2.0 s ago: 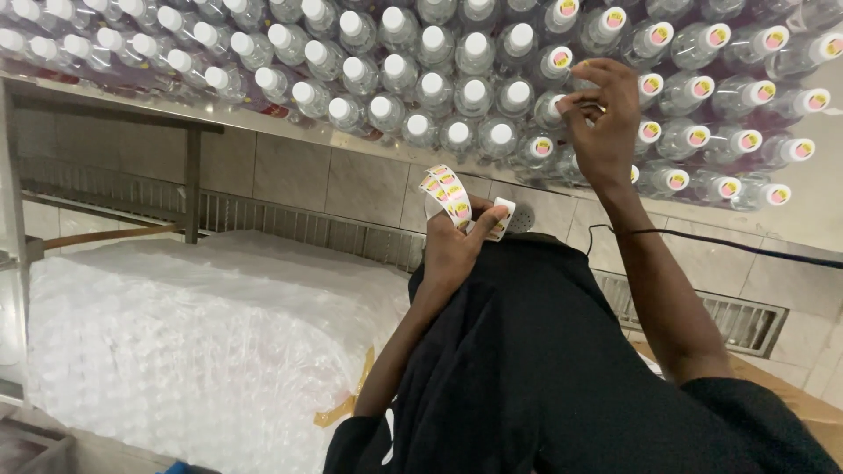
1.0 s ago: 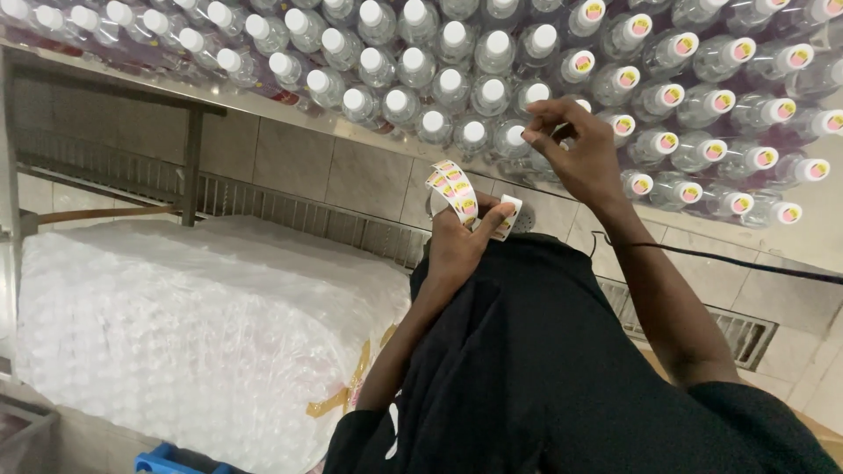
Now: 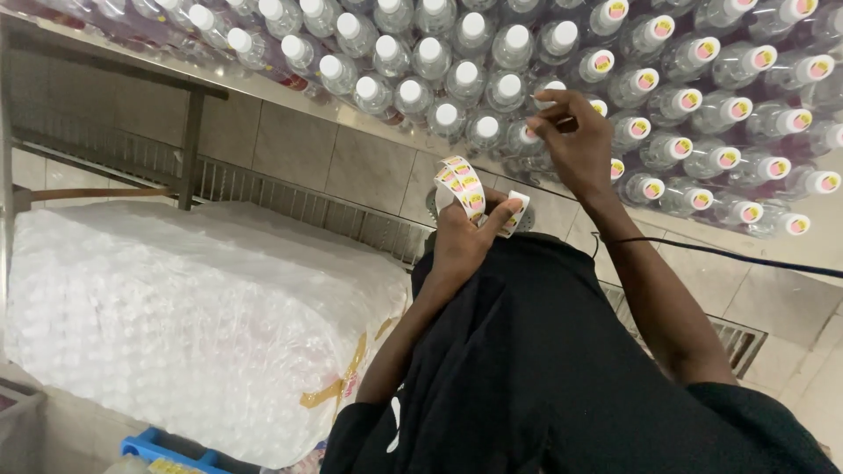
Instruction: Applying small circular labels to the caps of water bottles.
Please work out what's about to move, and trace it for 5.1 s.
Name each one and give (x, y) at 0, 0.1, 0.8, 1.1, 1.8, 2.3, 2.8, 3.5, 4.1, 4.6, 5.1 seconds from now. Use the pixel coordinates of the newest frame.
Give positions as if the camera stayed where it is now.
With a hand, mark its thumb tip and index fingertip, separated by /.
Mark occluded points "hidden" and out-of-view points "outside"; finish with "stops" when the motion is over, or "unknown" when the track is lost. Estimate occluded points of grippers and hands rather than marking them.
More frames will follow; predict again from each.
strip of round pink and yellow stickers: (470, 196) (469, 196) (464, 196) (465, 197) (468, 193) (494, 200) (503, 200) (503, 193) (505, 189) (515, 188) (513, 189)
left hand: (524, 204)/(510, 206) (517, 203)/(509, 207) (509, 202)/(504, 207) (510, 204)/(506, 208) (523, 194)/(512, 197) (548, 205)/(534, 186) (550, 202)/(538, 202) (558, 205)/(551, 191) (562, 203)/(547, 203) (562, 203)/(553, 187) (567, 209)/(555, 205)
right hand: (527, 119)/(538, 95) (540, 110)/(548, 91) (556, 89)/(560, 91) (552, 90)/(561, 62) (531, 189)/(523, 163) (552, 205)/(552, 184) (563, 209)/(564, 203) (563, 202)/(578, 179) (565, 211)/(588, 165) (573, 195)/(594, 154) (571, 208)/(596, 163)

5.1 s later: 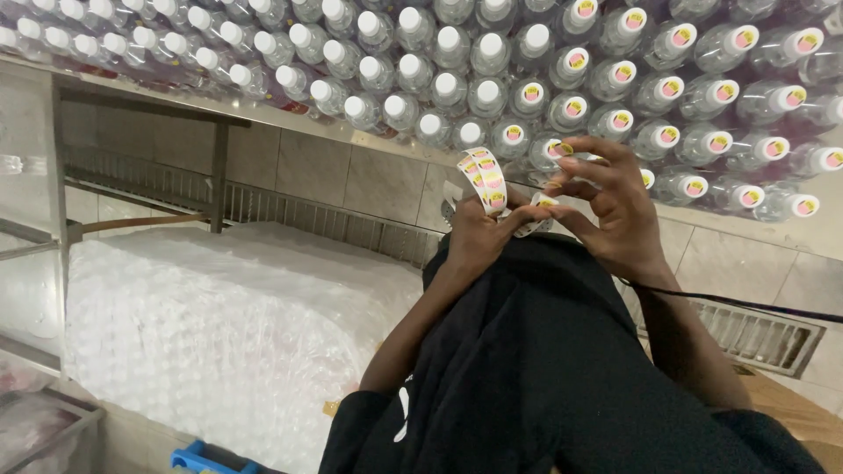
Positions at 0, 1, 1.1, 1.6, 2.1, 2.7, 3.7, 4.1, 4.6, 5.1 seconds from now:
strip of round pink and yellow stickers: (490, 190) (460, 192) (445, 196) (398, 191) (363, 185) (357, 185) (388, 191) (384, 202) (395, 208) (374, 207)
left hand: (547, 206)/(537, 203) (512, 203)/(499, 207) (494, 205)/(482, 210) (443, 196)/(435, 200) (404, 193)/(397, 201) (398, 186)/(394, 193) (429, 190)/(423, 199) (424, 198)/(420, 206) (435, 202)/(431, 212) (414, 201)/(411, 211)
right hand: (547, 204)/(563, 158) (548, 103)/(573, 54) (543, 60)/(572, 11) (543, 25)/outside (530, 23)/outside outside outside outside outside outside

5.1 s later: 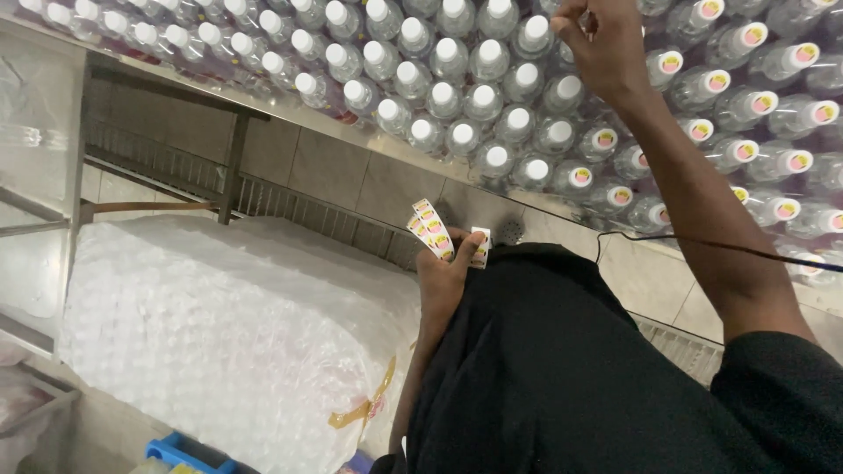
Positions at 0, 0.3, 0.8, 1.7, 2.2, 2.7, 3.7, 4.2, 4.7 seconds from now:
strip of round pink and yellow stickers: (436, 236) (411, 220) (381, 197) (408, 185) (427, 190) (448, 191) (451, 188) (458, 185) (463, 191)
left hand: (479, 235)/(472, 243) (452, 220)/(446, 231) (421, 203)/(415, 212) (452, 205)/(446, 191) (477, 206)/(468, 204) (501, 205)/(493, 200) (505, 206)/(497, 202) (511, 210)/(494, 202) (511, 217)/(494, 220)
right hand: (554, 19)/(563, 23) (538, 22)/(547, 25) (538, 23)/(543, 15) (453, 205)/(458, 183) (479, 206)/(482, 196) (497, 208)/(510, 178) (509, 202)/(533, 150) (509, 208)/(537, 156) (521, 207)/(557, 153)

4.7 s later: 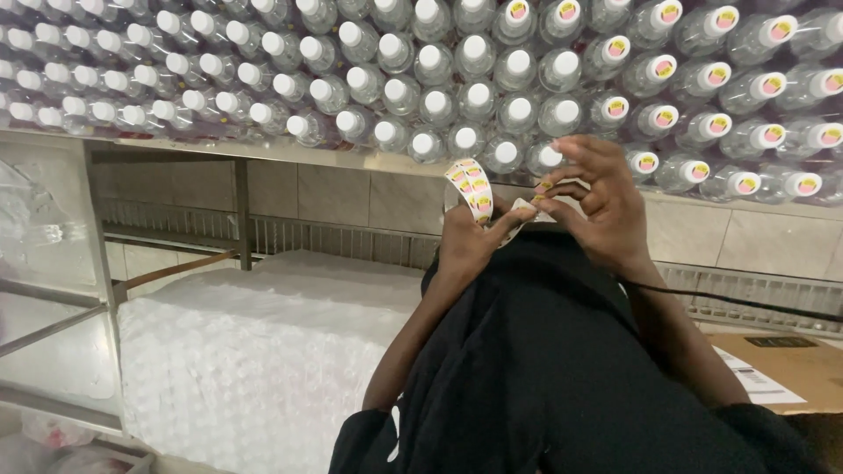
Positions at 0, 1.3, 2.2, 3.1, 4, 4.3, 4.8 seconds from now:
strip of round pink and yellow stickers: (477, 194) (460, 196) (453, 201) (449, 200) (440, 200) stops
left hand: (533, 208)/(515, 214) (514, 209)/(493, 219) (502, 205)/(486, 219) (498, 204)/(484, 215) (485, 202)/(472, 216) stops
right hand: (542, 197)/(568, 134) (549, 143)/(558, 114) (572, 108)/(585, 78) (566, 94)/(577, 69) (569, 58)/(575, 39) (569, 55)/(576, 27) (530, 58)/(535, 54)

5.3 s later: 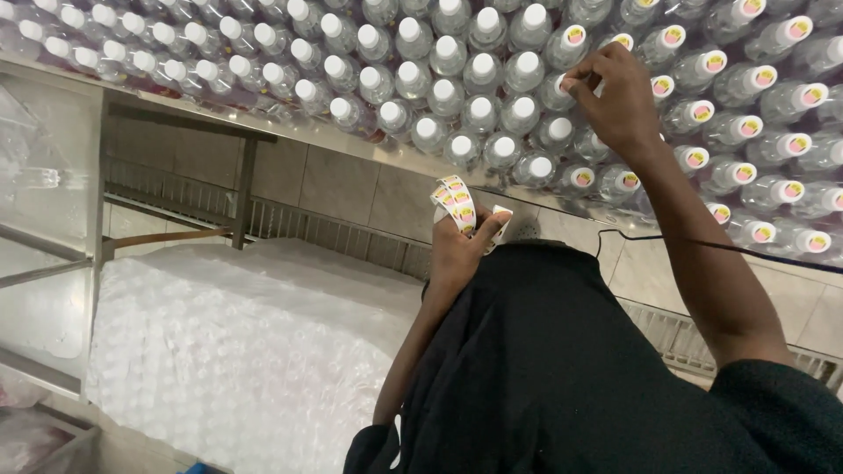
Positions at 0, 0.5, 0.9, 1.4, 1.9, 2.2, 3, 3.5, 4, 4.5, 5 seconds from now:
strip of round pink and yellow stickers: (461, 208) (465, 205) (459, 196) (454, 194) (458, 199) (463, 199) (468, 201) (472, 197) (478, 202) stops
left hand: (506, 214)/(489, 229) (509, 215)/(496, 227) (504, 200)/(494, 221) (502, 195)/(490, 209) (507, 195)/(500, 186) (510, 191)/(504, 203) (522, 203)/(507, 206) (534, 209)/(515, 194) (534, 208)/(519, 213) (529, 196)/(508, 218) (537, 209)/(519, 213)
right hand: (565, 81)/(570, 83) (567, 81)/(570, 51) (552, 90)/(547, 84) (503, 200)/(494, 179) (514, 195)/(509, 175) (517, 193)/(517, 181) (526, 199)/(528, 172) (531, 205)/(532, 154) (543, 199)/(555, 144) (532, 210)/(535, 161) (535, 203)/(544, 155)

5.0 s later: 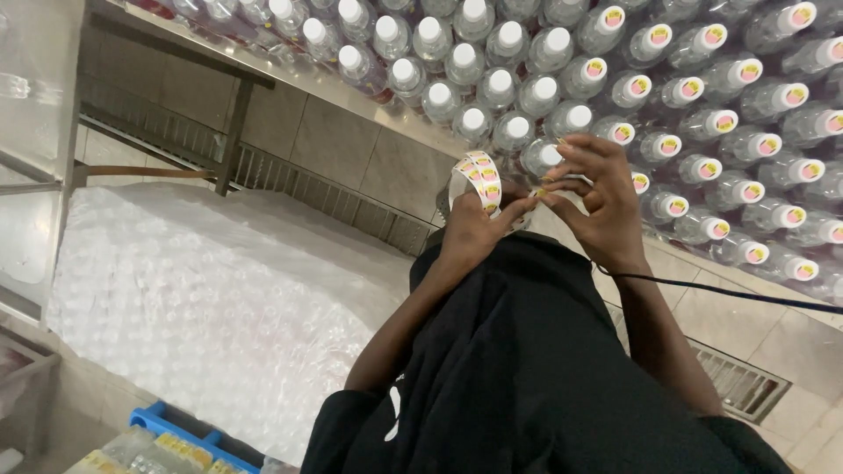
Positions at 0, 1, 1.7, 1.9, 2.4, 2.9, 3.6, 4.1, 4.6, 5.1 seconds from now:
strip of round pink and yellow stickers: (486, 183) (476, 180) (471, 182) (471, 182) (475, 182) (457, 183) (459, 181) stops
round pink and yellow sticker: hidden hidden (580, 117) (579, 118) (580, 117) hidden hidden hidden hidden (591, 70)
left hand: (545, 199)/(524, 201) (529, 194)/(511, 200) (515, 196)/(504, 201) (515, 196)/(504, 202) (518, 197)/(506, 203) (509, 192)/(493, 201) (510, 195)/(495, 201) (500, 193)/(492, 201) (499, 192)/(493, 197) (504, 181)/(493, 194)
right hand: (544, 194)/(563, 144) (549, 148)/(563, 119) (583, 113)/(591, 87) (582, 113)/(591, 90) (585, 99)/(595, 71) (516, 130)/(521, 102) (514, 118)/(520, 95) (545, 87)/(551, 87) (546, 90)/(555, 57) (530, 123)/(530, 114)

